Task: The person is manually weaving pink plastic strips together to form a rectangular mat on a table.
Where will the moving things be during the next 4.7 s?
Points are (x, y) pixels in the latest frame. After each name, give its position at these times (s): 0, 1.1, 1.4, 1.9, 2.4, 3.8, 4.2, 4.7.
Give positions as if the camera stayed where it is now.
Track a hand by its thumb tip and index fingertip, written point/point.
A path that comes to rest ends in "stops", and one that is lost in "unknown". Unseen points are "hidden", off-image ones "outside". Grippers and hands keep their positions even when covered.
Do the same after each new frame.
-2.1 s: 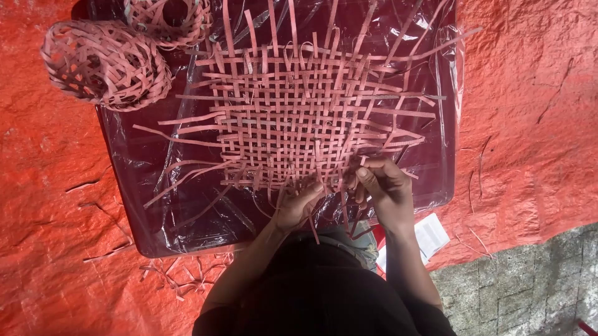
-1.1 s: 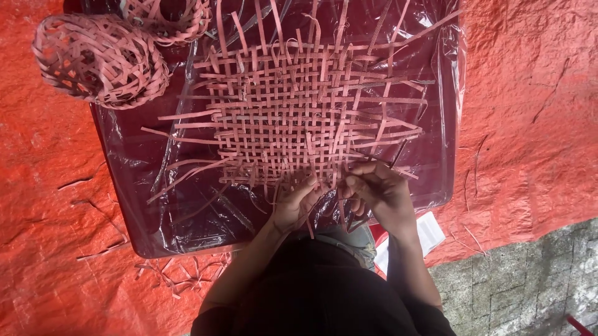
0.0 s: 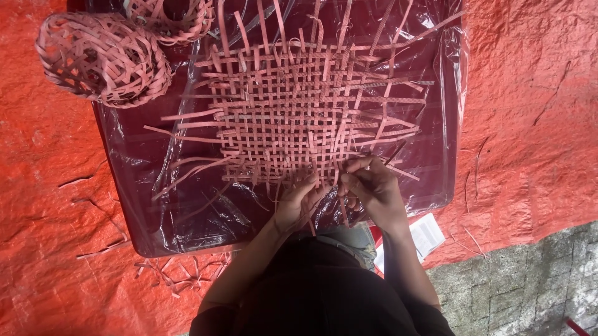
pink woven mat: (285, 114) (291, 115) (294, 115) (285, 113) (266, 126) (302, 131) stops
left hand: (312, 181)/(315, 172) (310, 187)/(315, 179) (323, 181)/(326, 173) (314, 175)/(323, 162) (265, 186)/(269, 176) (302, 206)/(302, 184) (302, 197)/(303, 183) (297, 196)/(303, 184)
right hand: (343, 178)/(346, 172) (339, 188)/(351, 178) (343, 177)/(361, 172) (417, 177)/(426, 181) (358, 173)/(357, 162) (343, 196)/(338, 178) (341, 186)/(342, 179) (340, 185)/(333, 184)

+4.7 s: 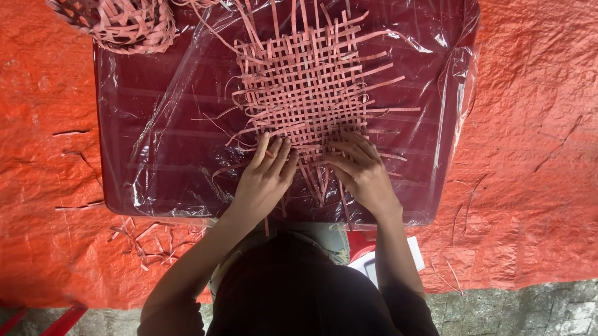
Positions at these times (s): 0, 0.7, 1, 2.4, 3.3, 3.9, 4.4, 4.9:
pink woven mat: (304, 91) (300, 94) (300, 97) (293, 100) (284, 100) (262, 96) (264, 79) (252, 70)
loose pink plastic strip: hidden (327, 249) (472, 159) (442, 92) stops
left hand: (288, 168)/(296, 157) (282, 162)/(293, 150) (272, 157)/(288, 151) (226, 190)/(234, 180) (231, 193)/(244, 178) (249, 163)/(265, 150) (255, 154)/(266, 142) (255, 149)/(264, 133)
right hand: (333, 164)/(326, 160) (370, 284)/(366, 274) (466, 188)/(473, 188) (434, 137)/(448, 127) (299, 170)/(304, 166) (296, 176)/(294, 172) (279, 199)/(267, 196) (289, 185)/(272, 174)

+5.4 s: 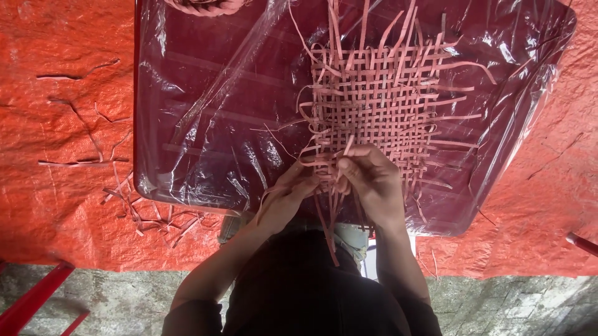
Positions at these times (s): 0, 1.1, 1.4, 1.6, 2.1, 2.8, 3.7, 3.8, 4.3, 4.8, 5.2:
pink woven mat: (372, 114) (363, 117) (364, 119) (360, 117) (365, 121) (373, 117) (370, 120) (371, 123) (379, 137) (388, 140) (386, 143)
left hand: (328, 175)/(331, 153) (318, 178)/(325, 163) (317, 181)/(321, 161) (319, 176)/(322, 158) (327, 176)/(336, 169) (323, 177)/(330, 162) (329, 175)/(336, 161) (331, 174)/(336, 160) (323, 185)/(328, 172) (331, 184)/(337, 173) (339, 177)/(342, 174)
right hand: (343, 165)/(340, 154) (340, 198)/(330, 189) (333, 187)/(330, 176) (322, 184)/(329, 177) (326, 188)/(337, 181) (329, 184)/(339, 175) (341, 172)/(336, 175) (344, 174)/(339, 178) (356, 166)/(354, 172) (372, 155)/(365, 159) (365, 155)/(357, 159)

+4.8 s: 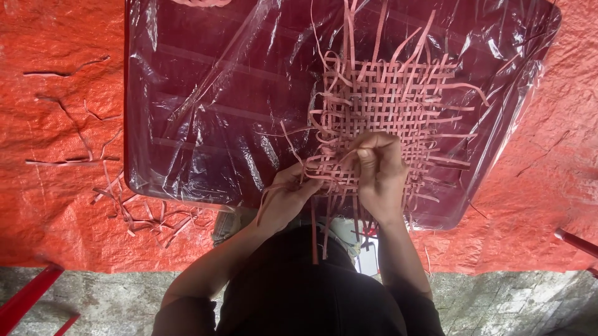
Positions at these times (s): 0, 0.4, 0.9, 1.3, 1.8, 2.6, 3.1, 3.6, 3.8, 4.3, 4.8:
left hand: (325, 175)/(331, 165) (332, 167)/(336, 165) (332, 169)/(334, 168) (333, 168)/(330, 164) (332, 167)/(331, 146) (340, 173)/(333, 150) (327, 175)/(314, 146) (342, 184)/(330, 151) (344, 185)/(330, 149) (344, 187)/(336, 155) (336, 182)/(324, 154)
right hand: (366, 145)/(359, 149) (359, 145)/(350, 148) (361, 145)/(357, 133) (347, 157)/(340, 155) (346, 161)/(355, 146) (342, 161)/(364, 148) (355, 210)/(354, 210) (345, 205)/(340, 206) (347, 206)/(340, 201) (345, 207)/(338, 202) (347, 201)/(344, 199)

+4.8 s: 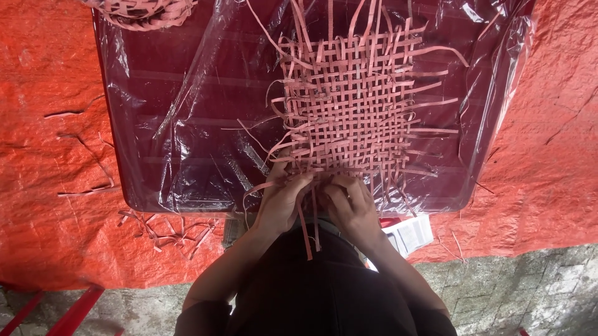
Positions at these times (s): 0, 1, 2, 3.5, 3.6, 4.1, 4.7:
left hand: (316, 175)/(304, 149) (307, 176)/(304, 157) (311, 181)/(309, 162) (315, 177)/(308, 145) (316, 177)/(309, 147) (313, 180)/(311, 158) (314, 176)/(313, 160)
right hand: (330, 193)/(326, 191) (323, 199)/(315, 200) (327, 186)/(323, 189) (320, 186)/(318, 191) (320, 185)/(317, 190) (318, 180)/(323, 185) (315, 194)/(314, 195)

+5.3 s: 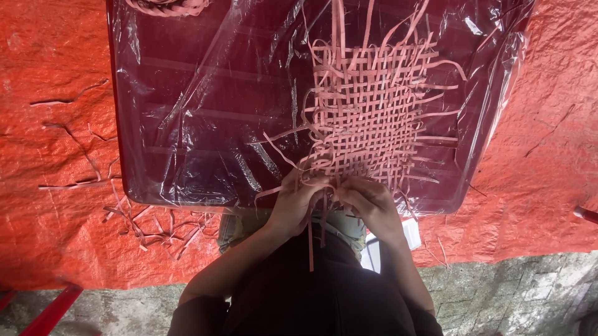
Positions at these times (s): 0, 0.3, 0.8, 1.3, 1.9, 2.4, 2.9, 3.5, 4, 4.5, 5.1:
pink woven mat: (366, 114) (368, 113) (363, 109) (361, 109) (354, 105) (350, 106) (345, 102) (350, 112) (353, 109) (356, 107) (366, 114)
left hand: (326, 179)/(324, 163) (328, 176)/(325, 161) (329, 175)/(326, 161) (327, 177)/(327, 169) (317, 168)/(316, 158) (315, 169)/(314, 161) (314, 166)/(314, 159) (320, 172)/(314, 162) (321, 174)/(317, 166) (324, 189)/(329, 172) (319, 186)/(334, 174)
right hand: (340, 189)/(338, 207) (338, 189)/(337, 206) (330, 183)/(334, 183) (336, 182)/(348, 176) (368, 186)/(376, 178) (352, 197)/(345, 194) (349, 199)/(338, 197) (361, 178)/(350, 184) (349, 179)/(345, 185) (344, 170)/(340, 178) (343, 174)/(340, 180)

